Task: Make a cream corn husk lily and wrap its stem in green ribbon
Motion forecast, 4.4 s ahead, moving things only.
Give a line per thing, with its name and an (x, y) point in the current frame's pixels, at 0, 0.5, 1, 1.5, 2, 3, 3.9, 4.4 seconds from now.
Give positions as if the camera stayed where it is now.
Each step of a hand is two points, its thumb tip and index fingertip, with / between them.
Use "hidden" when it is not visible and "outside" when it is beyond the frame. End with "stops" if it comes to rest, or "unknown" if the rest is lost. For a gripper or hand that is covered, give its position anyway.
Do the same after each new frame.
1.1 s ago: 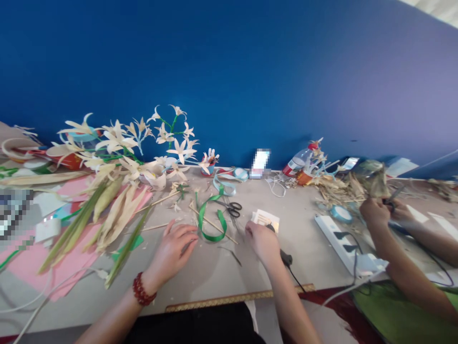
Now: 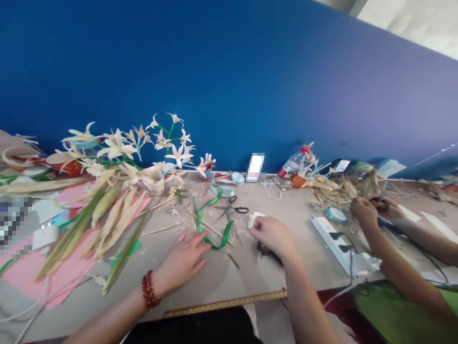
thin metal wire: (240, 218) (231, 231) (220, 249) (188, 239) (192, 231) (200, 234) (199, 233) (190, 235)
left hand: (205, 258)/(212, 250) (207, 256)/(215, 244) (190, 234)/(199, 234) (168, 236)/(174, 234) (185, 237)/(189, 234) (195, 239)/(194, 245) (192, 238)/(192, 243) (179, 230)/(179, 234)
right hand: (257, 229)/(259, 234) (311, 235)/(315, 240) (231, 276)/(236, 284) (204, 256)/(200, 248) (198, 232)/(195, 230) (208, 221)/(211, 229) (208, 220)/(209, 229) (204, 241)/(206, 247)

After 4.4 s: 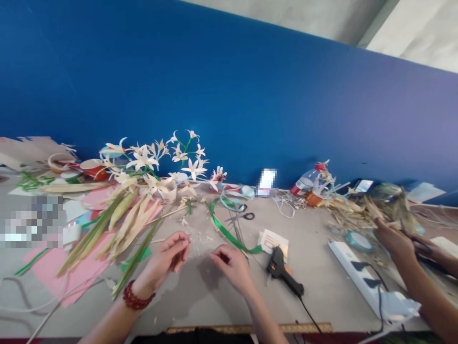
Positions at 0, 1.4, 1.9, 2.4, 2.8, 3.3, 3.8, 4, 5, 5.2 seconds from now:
corn husk lily with green stem: hidden (186, 202) (187, 203) (203, 205) (219, 226) (225, 229) (227, 226) stops
left hand: (189, 240)/(188, 244) (188, 239)/(184, 247) (185, 239)/(182, 246) (186, 239)/(183, 245) (199, 245)/(200, 245) (205, 252)/(207, 250) (205, 256)/(210, 251) stops
right hand: (212, 254)/(214, 261) (218, 201)/(217, 202) (190, 207)/(192, 202) (200, 208)/(203, 212) (212, 239)/(216, 241) (217, 240)/(219, 244) (219, 238)/(223, 241) (221, 237)/(225, 241) (216, 242)/(220, 239) (217, 242)/(219, 238)

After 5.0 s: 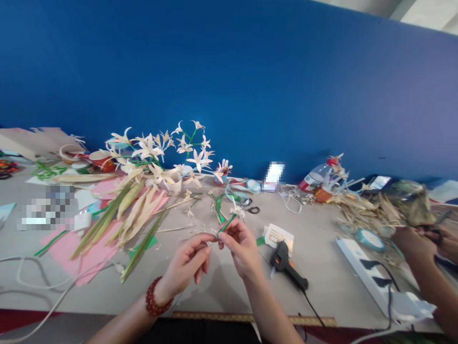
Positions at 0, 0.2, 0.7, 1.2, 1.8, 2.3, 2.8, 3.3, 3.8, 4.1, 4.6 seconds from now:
thin metal wire: hidden hidden hidden (186, 285) (193, 271) (192, 270) (191, 271) (190, 274) (191, 277) stops
left hand: (209, 246)/(215, 241) (209, 246)/(216, 242) (210, 245)/(216, 241) (211, 243)/(215, 241) (214, 234)/(214, 241) (215, 234)/(214, 237) (214, 233)/(213, 242) (213, 234)/(212, 239) (216, 236)/(213, 243) stops

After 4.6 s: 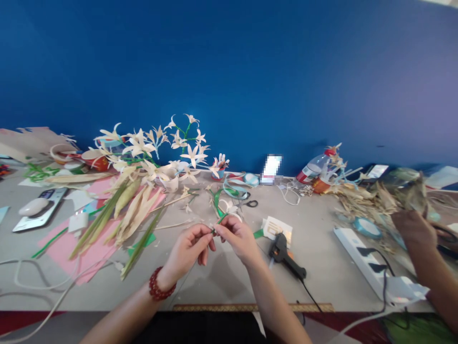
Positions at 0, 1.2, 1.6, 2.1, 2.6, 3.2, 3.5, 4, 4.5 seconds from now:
black hot glue gun: (284, 256) (285, 254) (285, 252) (335, 243) (298, 246) (245, 250) stops
right hand: (216, 226)/(218, 231) (292, 265)/(294, 250) (287, 261)/(285, 250) (326, 247)/(311, 239) unknown

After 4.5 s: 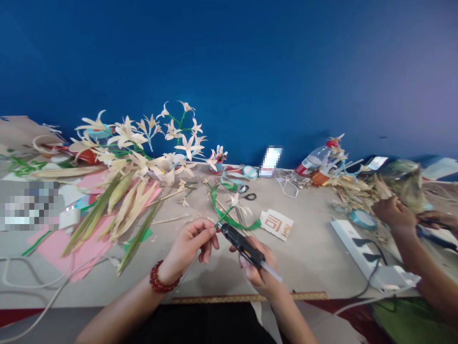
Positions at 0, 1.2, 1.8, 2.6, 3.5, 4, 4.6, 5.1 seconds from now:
black hot glue gun: (243, 246) (242, 247) (243, 245) (244, 251) (280, 242) (282, 247) stops
corn husk lily with green stem: (231, 205) (231, 206) (231, 207) (229, 206) (231, 209) (231, 215) stops
left hand: (215, 227)/(215, 235) (214, 227)/(213, 236) (215, 228)/(214, 236) (213, 227)/(212, 235) (214, 230)/(213, 237) (212, 235)/(213, 241) stops
right hand: (243, 258)/(236, 253) (243, 260)/(237, 252) (242, 258)/(236, 248) (242, 263)/(236, 252) (278, 245)/(277, 237) (221, 232)/(221, 236) stops

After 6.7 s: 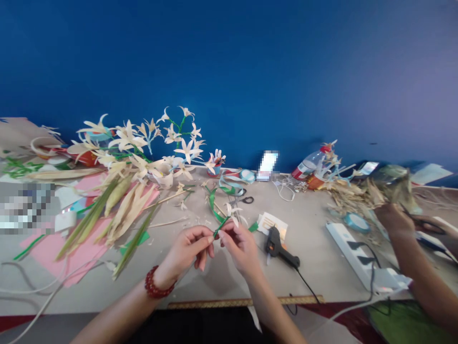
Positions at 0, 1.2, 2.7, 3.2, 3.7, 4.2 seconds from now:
corn husk lily with green stem: (228, 216) (221, 208) (213, 204) (212, 201) (212, 201) (216, 202)
thin metal wire: hidden (186, 257) (187, 266) (184, 266) (185, 266) (186, 274)
light blue ribbon: (228, 182) (230, 180) (225, 237) (219, 236) (218, 237) (213, 233)
left hand: (215, 235)/(213, 244) (205, 229)/(206, 236) (204, 226)/(205, 231) (201, 225)/(202, 230) (202, 227)/(203, 229) (203, 228)/(206, 231)
right hand: (221, 232)/(222, 237) (244, 180)/(245, 174) (236, 238)/(229, 238) (217, 255)/(209, 249) (210, 252)/(206, 249) (214, 236)/(217, 227)

